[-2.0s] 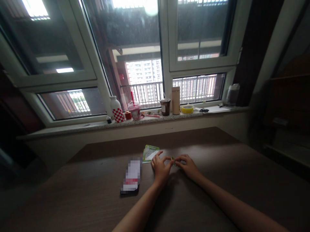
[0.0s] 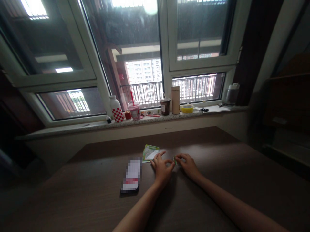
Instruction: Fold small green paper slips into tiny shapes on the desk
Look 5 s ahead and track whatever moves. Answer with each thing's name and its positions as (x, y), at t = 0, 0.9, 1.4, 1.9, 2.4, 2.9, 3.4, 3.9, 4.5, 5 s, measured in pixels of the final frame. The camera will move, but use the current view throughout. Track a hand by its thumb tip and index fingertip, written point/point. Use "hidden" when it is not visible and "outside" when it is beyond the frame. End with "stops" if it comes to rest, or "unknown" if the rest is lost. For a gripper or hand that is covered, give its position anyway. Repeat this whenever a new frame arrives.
right hand: (176, 158)/(175, 159) (176, 164)/(175, 162) (175, 163)/(174, 162) (175, 163)/(174, 160) (175, 163)/(174, 161) (175, 164)/(174, 160) (177, 164)/(176, 163) (179, 164)/(175, 165) (180, 167)/(176, 168) (176, 165)/(175, 164)

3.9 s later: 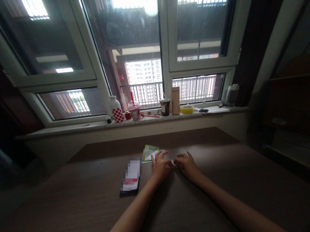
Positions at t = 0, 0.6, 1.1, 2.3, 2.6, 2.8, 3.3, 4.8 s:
small folded green paper slip: (174, 164) (174, 165) (173, 164) (174, 157) (175, 158) stops
right hand: (179, 164)/(174, 165) (180, 167)/(176, 168) (176, 165)/(175, 164) (174, 161)/(176, 154) (175, 159)/(175, 160) (175, 159)/(175, 160) (174, 160)/(174, 160) (175, 162)/(174, 159)

